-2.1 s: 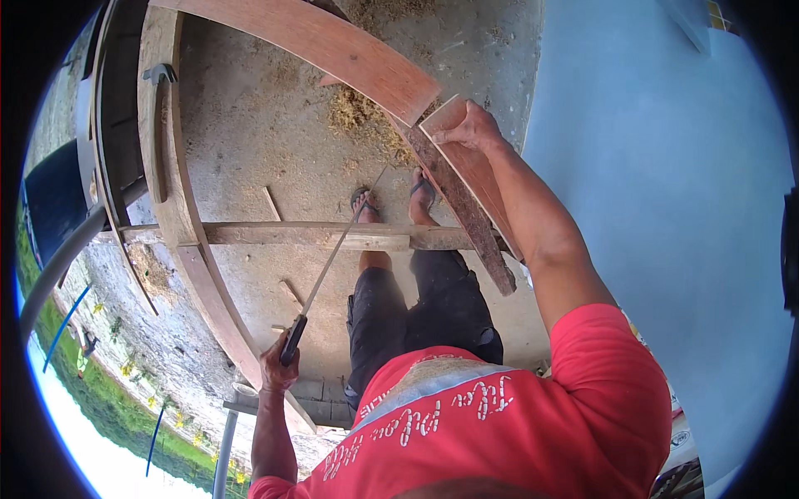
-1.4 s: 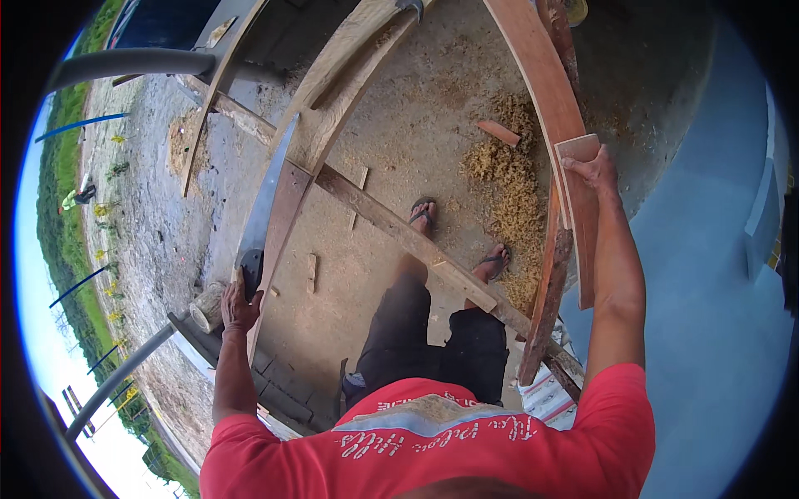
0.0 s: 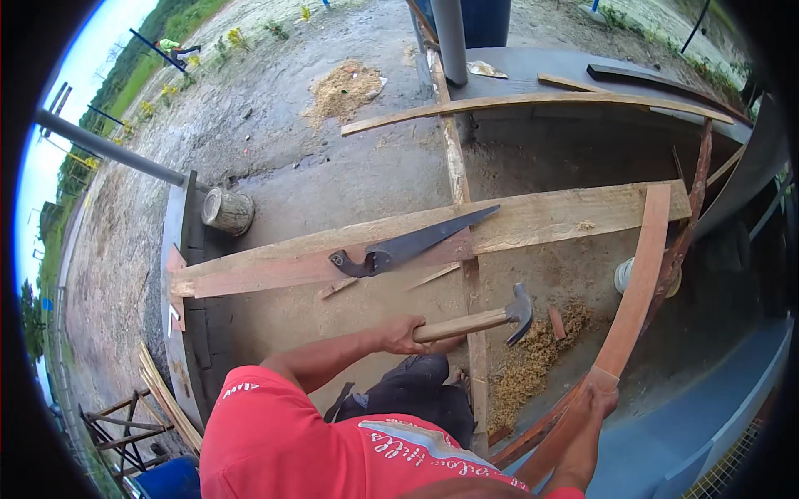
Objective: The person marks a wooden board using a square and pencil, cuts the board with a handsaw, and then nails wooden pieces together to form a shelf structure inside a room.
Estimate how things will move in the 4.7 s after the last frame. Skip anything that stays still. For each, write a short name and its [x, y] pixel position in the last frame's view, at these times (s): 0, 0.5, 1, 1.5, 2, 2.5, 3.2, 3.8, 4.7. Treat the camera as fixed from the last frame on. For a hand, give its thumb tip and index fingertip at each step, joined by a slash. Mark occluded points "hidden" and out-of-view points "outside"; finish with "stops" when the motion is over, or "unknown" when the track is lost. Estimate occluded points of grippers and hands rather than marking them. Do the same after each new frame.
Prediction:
claw hammer with wooden handle: [474, 323] [324, 417] [323, 469] [352, 496] [331, 488] outside outside outside outside
short reddish plywood board: [564, 430] [535, 434] [365, 379] [285, 311] [257, 368] [242, 401] [274, 486] outside outside
long reddish plywood strip: [637, 297] [502, 276] [281, 373] [266, 391] [257, 404] [266, 460] outside outside outside
left hand: [430, 353]/[422, 335] [328, 442]/[327, 438] [335, 486]/[336, 487] [348, 495]/[353, 497] [331, 491]/[340, 494] outside outside outside outside
right hand: [592, 388]/[609, 387] [525, 418]/[546, 396] [343, 398]/[347, 370] [272, 369]/[268, 353] [236, 365]/[233, 358] [226, 420]/[226, 416] outside outside outside

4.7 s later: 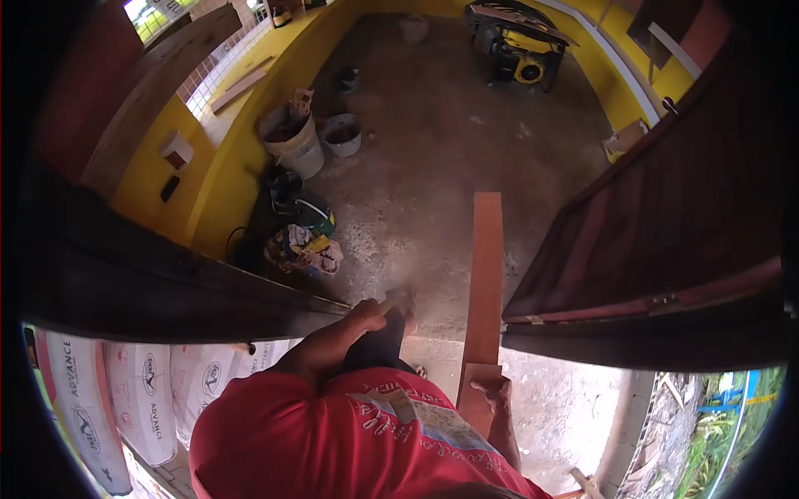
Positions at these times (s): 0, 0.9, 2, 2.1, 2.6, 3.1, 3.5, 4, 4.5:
claw hammer with wooden handle: [385, 307] [337, 208] [309, 210] [304, 204] [276, 168] [228, 110] [229, 113] stops
short reddish plywood board: [476, 402] [456, 100] [231, 134] [224, 136] stops
long reddish plywood strip: [484, 293] [399, 52] [260, 68] [261, 69] [257, 76] [260, 68] stops
left hand: [378, 323]/[377, 317] [340, 217]/[336, 223] [318, 205]/[314, 217] [315, 198]/[310, 211] [283, 159]/[275, 165] [233, 113]/[226, 113] [231, 113]/[220, 113] [327, 135]/[331, 143] [482, 183]/[489, 183]
right hand: [473, 384]/[483, 382] [430, 82]/[432, 84] [241, 86]/[252, 92] [240, 89]/[253, 95] [240, 96]/[253, 104] [311, 102]/[327, 99] [382, 91]/[391, 87] [331, 100]/[332, 101] [359, 173]/[356, 170]

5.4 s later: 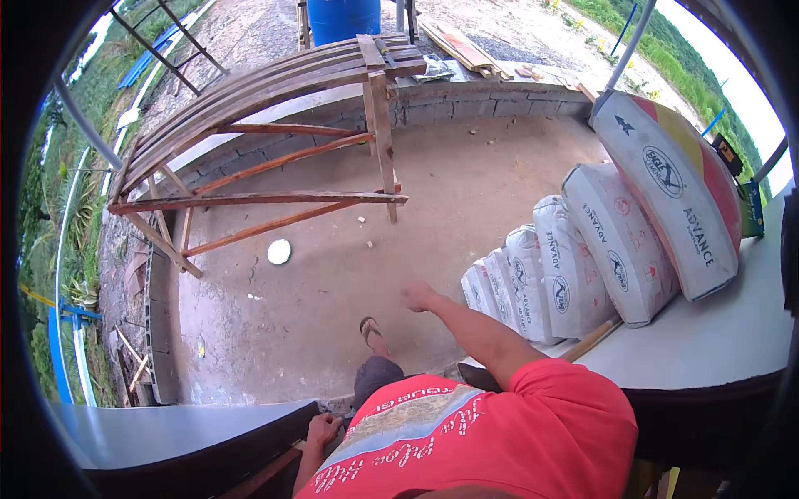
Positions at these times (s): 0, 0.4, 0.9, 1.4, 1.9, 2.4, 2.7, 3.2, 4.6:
paint-stained square tray holding a plastic bag: [436, 67] [436, 67] [436, 67] [436, 67] [436, 67] [436, 67] [425, 73] [444, 78] [403, 244]
left hand: [339, 421]/[335, 423] [321, 295]/[327, 297] [383, 215]/[384, 217] [432, 177]/[426, 184] [435, 115]/[435, 120] [440, 91]/[442, 97] [439, 93]/[443, 97] [453, 98]/[454, 103] [441, 278]/[447, 285]
right hand: [400, 302]/[408, 302] [462, 284]/[471, 292] [480, 201]/[485, 208] [455, 96]/[457, 99] [523, 123]/[524, 127] [445, 65]/[443, 63] [429, 65]/[425, 65] [448, 66]/[449, 66] [372, 200]/[370, 198]

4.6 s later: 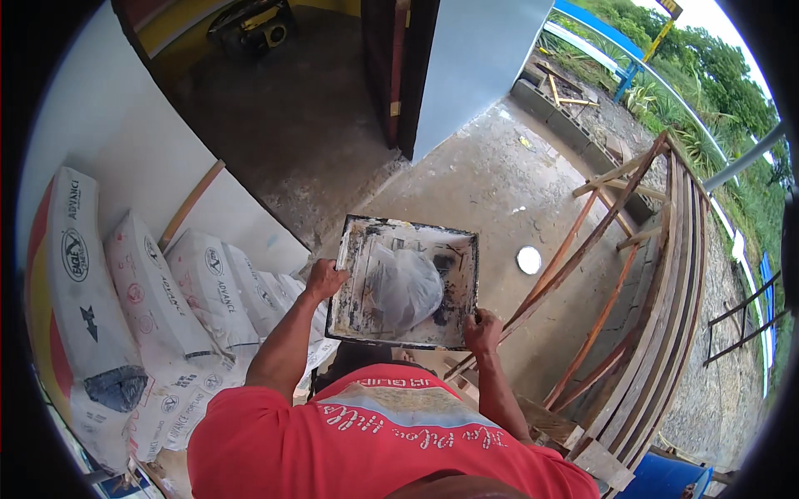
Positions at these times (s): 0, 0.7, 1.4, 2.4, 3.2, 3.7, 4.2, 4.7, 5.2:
claw hammer with wooden handle: hidden [99, 171] [99, 171] [99, 171] [99, 171] [99, 171] [99, 171] [99, 171] [102, 191]
paint-stained square tray holding a plastic bag: [403, 283] [336, 75] [221, 69] [174, 140] [169, 145] stops
left hand: [346, 273]/[339, 273] [306, 107]/[304, 114] [213, 123]/[214, 127] [207, 142]/[209, 145] [227, 132]/[231, 138] [233, 120]/[239, 124] [216, 113]/[222, 119] [126, 168]/[120, 179] [122, 200]/[107, 212]
right hand: [471, 317]/[475, 319] [404, 88]/[411, 92] [259, 51]/[264, 51] [182, 134]/[183, 135] [185, 155]/[186, 154] [190, 157]/[191, 157] [209, 124]/[210, 124] [193, 101]/[194, 103] [152, 141]/[155, 143]

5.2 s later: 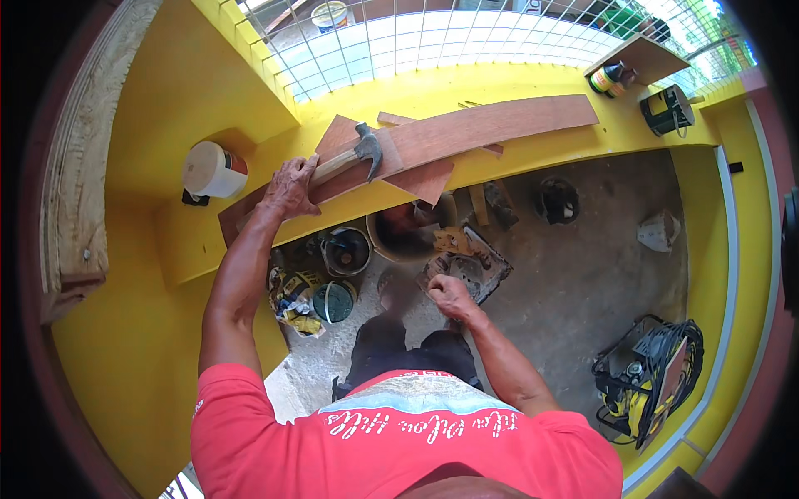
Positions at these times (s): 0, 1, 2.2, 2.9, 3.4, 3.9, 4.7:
claw hammer with wooden handle: [332, 165] [415, 158] [379, 157] stops
short reddish plywood board: [315, 187] [430, 225] [432, 345] [246, 439] [254, 431] [229, 451] outside
left hand: [316, 212]/[318, 155] [399, 188]/[391, 168] [397, 411]/[383, 386] outside/[279, 497] [299, 471]/[292, 449] [303, 463]/[292, 448] outside
right hand: [433, 290]/[431, 289] [450, 242]/[448, 228] [442, 352]/[435, 347] [228, 440]/[212, 412] outside [284, 493]/[266, 484] outside

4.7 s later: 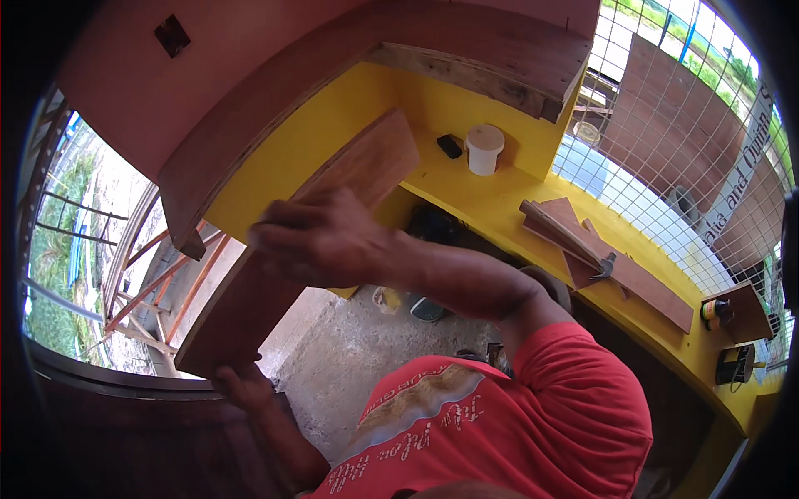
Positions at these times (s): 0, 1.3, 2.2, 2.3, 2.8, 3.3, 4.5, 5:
short reddish plywood board: [293, 249] [310, 262] [281, 162] [278, 163] [273, 166] [271, 164] [276, 140] [277, 153]
left hand: [219, 375]/[218, 344] [233, 328]/[220, 316] [223, 267]/[212, 263] [224, 264]/[214, 260] [217, 266]/[209, 263] [212, 261]/[202, 261] [195, 256]/[187, 262] [206, 255]/[195, 255]
right hand: [291, 263]/[292, 245] [398, 212]/[385, 197] [345, 109]/[349, 119] [348, 109]/[351, 118] [341, 104]/[343, 112] [346, 97]/[340, 105] [355, 71]/[358, 78] [384, 58]/[386, 60]

